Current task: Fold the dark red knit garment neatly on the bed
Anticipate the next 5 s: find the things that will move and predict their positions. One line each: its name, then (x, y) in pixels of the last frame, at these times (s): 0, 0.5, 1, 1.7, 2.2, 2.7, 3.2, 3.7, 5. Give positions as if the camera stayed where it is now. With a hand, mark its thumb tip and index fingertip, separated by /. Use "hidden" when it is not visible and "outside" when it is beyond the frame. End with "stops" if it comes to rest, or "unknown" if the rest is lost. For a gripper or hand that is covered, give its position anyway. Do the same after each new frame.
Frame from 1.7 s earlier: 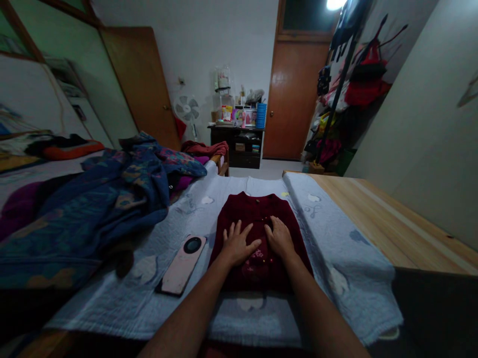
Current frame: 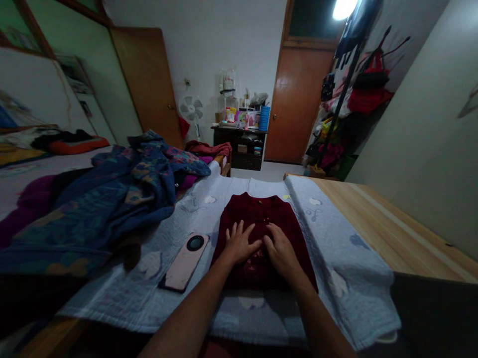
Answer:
left hand: (259, 242)/(253, 225) (252, 237)/(252, 225) (247, 236)/(243, 225) (240, 235)/(239, 224) (251, 239)/(250, 228) (254, 242)/(250, 228) stops
right hand: (268, 237)/(266, 227) (261, 242)/(259, 231) (261, 243)/(259, 231) (261, 243)/(259, 231) (261, 243)/(260, 232) (261, 243)/(259, 232) (264, 244)/(262, 234) (271, 245)/(265, 236) (285, 254)/(282, 241)

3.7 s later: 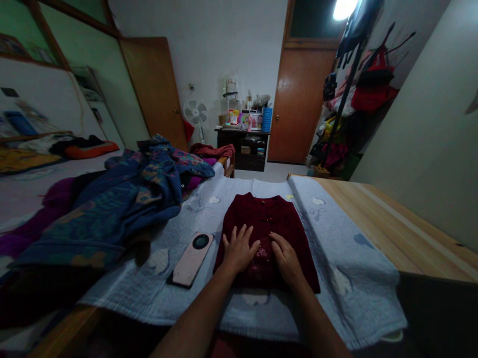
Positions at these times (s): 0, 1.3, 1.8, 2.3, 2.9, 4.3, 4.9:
right hand: (273, 243)/(268, 235) (287, 252)/(285, 240) (281, 240)/(276, 234) (265, 240)/(261, 230) stops

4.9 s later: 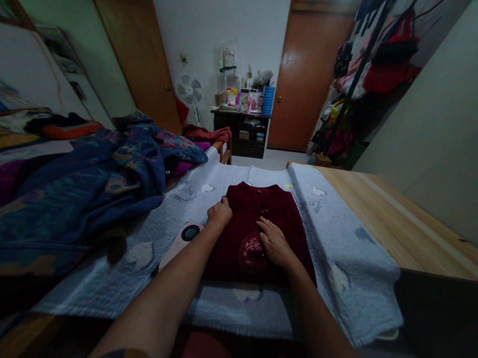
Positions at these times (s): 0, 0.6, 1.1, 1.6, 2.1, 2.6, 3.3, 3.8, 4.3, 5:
left hand: (226, 208)/(225, 200) (248, 214)/(247, 203) (250, 204)/(247, 194) (251, 200)/(245, 192) (252, 197)/(244, 191) (251, 196)/(240, 190) (243, 194)/(236, 191) (242, 196)/(245, 191) (253, 222)/(254, 213) (255, 225)/(253, 215)

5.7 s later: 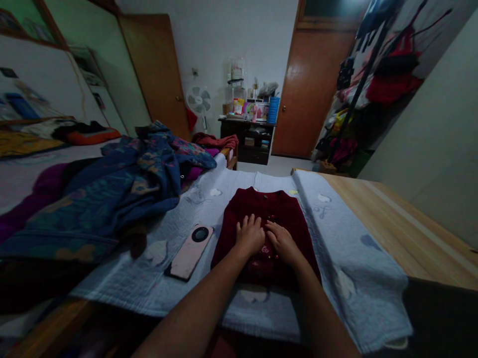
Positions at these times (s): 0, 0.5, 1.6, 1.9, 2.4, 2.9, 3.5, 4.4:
right hand: (268, 233)/(264, 226) (270, 240)/(265, 231) (268, 237)/(267, 229) (269, 234)/(267, 228) (270, 232)/(268, 228) (271, 233)/(270, 224) (271, 230)/(272, 221) (277, 239)/(277, 231)

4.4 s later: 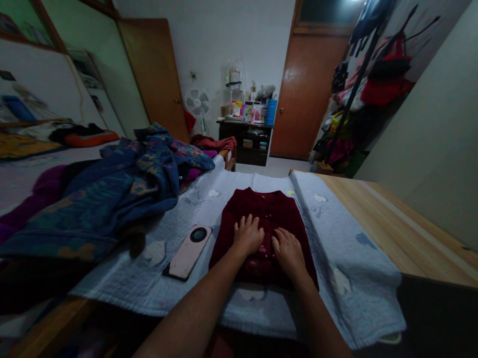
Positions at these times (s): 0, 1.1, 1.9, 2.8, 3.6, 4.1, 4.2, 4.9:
right hand: (274, 238)/(274, 231) (276, 243)/(281, 232) (280, 232)/(281, 222) (277, 221)/(279, 211) (274, 212)/(279, 204) (274, 212)/(282, 203) (275, 212)/(282, 203) (275, 220)/(282, 211)

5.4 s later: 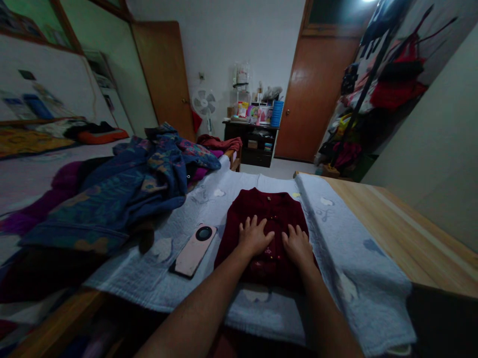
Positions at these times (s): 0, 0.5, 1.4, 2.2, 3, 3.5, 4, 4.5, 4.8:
right hand: (284, 234)/(289, 226) (286, 244)/(287, 235) (286, 254)/(285, 242) (294, 258)/(294, 246) (301, 262)/(298, 246) (282, 231)/(275, 222) (274, 230)/(270, 222) stops

